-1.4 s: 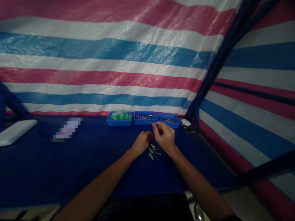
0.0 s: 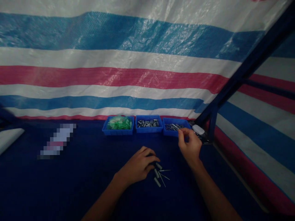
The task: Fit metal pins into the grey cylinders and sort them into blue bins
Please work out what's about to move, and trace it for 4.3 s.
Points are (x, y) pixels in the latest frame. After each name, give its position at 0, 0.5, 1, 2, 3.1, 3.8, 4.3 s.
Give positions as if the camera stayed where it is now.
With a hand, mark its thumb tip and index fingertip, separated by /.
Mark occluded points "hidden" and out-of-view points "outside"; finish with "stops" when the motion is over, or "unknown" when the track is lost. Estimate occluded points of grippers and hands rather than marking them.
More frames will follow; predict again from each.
grey cylinder: (159, 166) (155, 159) (155, 149) (156, 152) (152, 149) (150, 152) (160, 121)
left hand: (153, 165)/(161, 162) (154, 158)/(156, 158) (150, 148)/(152, 150) unknown
right hand: (180, 130)/(181, 129) (162, 148)/(159, 143) (157, 151)/(156, 153) (158, 155)/(154, 152) (155, 150)/(153, 152) (152, 159)/(151, 151) (158, 126)/(160, 121)

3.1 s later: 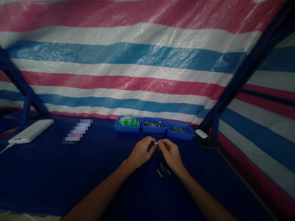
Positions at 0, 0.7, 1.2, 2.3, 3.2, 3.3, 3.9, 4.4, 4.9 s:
grey cylinder: (156, 143) (155, 145) (164, 120) hidden hidden hidden hidden hidden hidden
grey cylinder: (159, 173) (159, 173) (159, 170) (156, 140) hidden hidden hidden hidden hidden
grey cylinder: (162, 166) (162, 166) (162, 166) (162, 166) (161, 167) (159, 161) (150, 142) (153, 141) (163, 125)
left hand: (155, 147)/(157, 145) (152, 145)/(153, 146) (165, 180)/(163, 170) (156, 145)/(156, 140) (157, 165)/(164, 165) (158, 163)/(160, 161) (148, 138)/(148, 137) (153, 143)/(153, 142) (161, 161)/(167, 157)
right hand: (159, 142)/(157, 145) (155, 149)/(155, 143) (162, 123)/(164, 120) (159, 140)/(161, 147) (160, 135)/(160, 132) (162, 139)/(161, 137) (151, 149)/(151, 142) (156, 141)/(155, 144) (161, 128)/(162, 123)

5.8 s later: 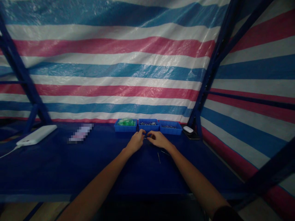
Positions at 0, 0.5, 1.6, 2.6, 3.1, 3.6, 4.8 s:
thin metal pin: (165, 153) (165, 153) (165, 153) (165, 153) (166, 153) (148, 136) hidden
thin metal pin: (146, 136) (146, 134) (165, 125) hidden hidden hidden hidden
thin metal pin: (159, 158) (159, 158) (156, 154) (148, 132) (163, 128) hidden hidden
left hand: (143, 136)/(146, 134) (145, 134)/(145, 135) (154, 152)/(154, 153) (147, 135)/(148, 135) (161, 149)/(162, 150) (147, 133)/(149, 135) (156, 132)/(152, 124)
right hand: (148, 138)/(147, 137) (148, 134)/(149, 137) (164, 126)/(165, 125) (152, 130)/(153, 134) (162, 128)/(162, 129) (150, 134)/(151, 137) (174, 129)/(175, 134)

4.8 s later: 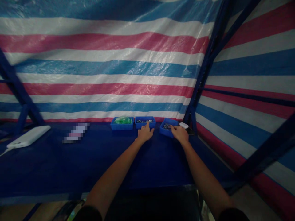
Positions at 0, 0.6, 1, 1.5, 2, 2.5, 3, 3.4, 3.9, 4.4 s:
blue bin for grey cylinders: (145, 123) (145, 129) (144, 129) (144, 129) (142, 128) (142, 128) (143, 128) (142, 128) (145, 129) (145, 128)
blue bin for metal pins: (169, 128) (168, 127) (167, 127) (164, 127) (163, 127) (162, 127) (162, 127) (162, 127) (165, 127) (164, 127)
bunch of metal pins: (168, 126) (168, 126) (166, 127) (164, 127) (162, 128) (162, 127) (162, 128) (161, 128) (164, 128) (164, 128)
bunch of grey cylinders: (144, 121) (146, 129) (144, 130) (144, 128) (142, 128) (142, 128) (143, 128) (142, 129) hidden hidden
left hand: (153, 129)/(148, 122) (144, 130)/(141, 129) (142, 139)/(143, 135) (141, 130)/(136, 126) (139, 129)/(139, 124) (141, 129)/(140, 124) (141, 129)/(140, 124) (142, 130)/(139, 125) (144, 132)/(141, 125) (147, 135)/(140, 125)
right hand: (170, 126)/(171, 130) (177, 127)/(175, 127) unknown

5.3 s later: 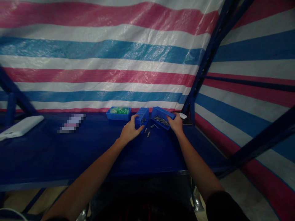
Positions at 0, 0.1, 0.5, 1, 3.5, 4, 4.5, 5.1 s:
bunch of metal pins: (161, 120) (162, 120) (162, 120) (162, 120) (164, 131) stops
left hand: (143, 126)/(138, 116) (143, 126)/(138, 117) (144, 126)/(138, 117) (144, 126)/(138, 116) (136, 123)/(133, 115) (138, 122)/(128, 113) (136, 119)/(129, 115) (136, 119)/(130, 116)
right hand: (168, 116)/(173, 113) (168, 116)/(172, 115) (168, 116)/(173, 113) (168, 116)/(172, 114) (169, 108)/(170, 107) (146, 121)/(148, 120) (150, 123)/(151, 121) (137, 125)/(138, 119)

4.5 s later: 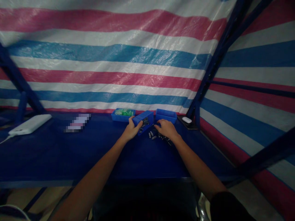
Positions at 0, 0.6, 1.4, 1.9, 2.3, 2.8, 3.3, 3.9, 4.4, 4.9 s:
blue bin for grey cylinders: (144, 122) (144, 119) (144, 119) (146, 119) (146, 118) (139, 114) (144, 111) (148, 116) stops
blue bin with green pieces: (123, 115) (123, 115) (123, 115) (123, 115) (123, 115) (123, 115) (123, 115) (123, 115) (126, 114) (128, 118)
bunch of grey cylinders: (145, 123) (144, 126) (142, 130) (144, 131) (146, 132) (149, 133) stops
left hand: (141, 121)/(134, 117) (141, 122)/(135, 118) (140, 123)/(135, 117) (145, 126)/(144, 117) (143, 125)/(142, 116) (138, 112)/(132, 107) (139, 100)/(136, 104) (145, 109)/(142, 108) (119, 109)/(117, 109) (118, 111)/(116, 109)
right hand: (154, 126)/(156, 125) (141, 127)/(142, 121) (143, 131)/(141, 121) (137, 136)/(137, 123) (136, 134)/(140, 125) (156, 117)/(157, 114) (160, 111)/(163, 113) (164, 113)/(165, 112) (153, 116)/(156, 113) (157, 120)/(158, 112)

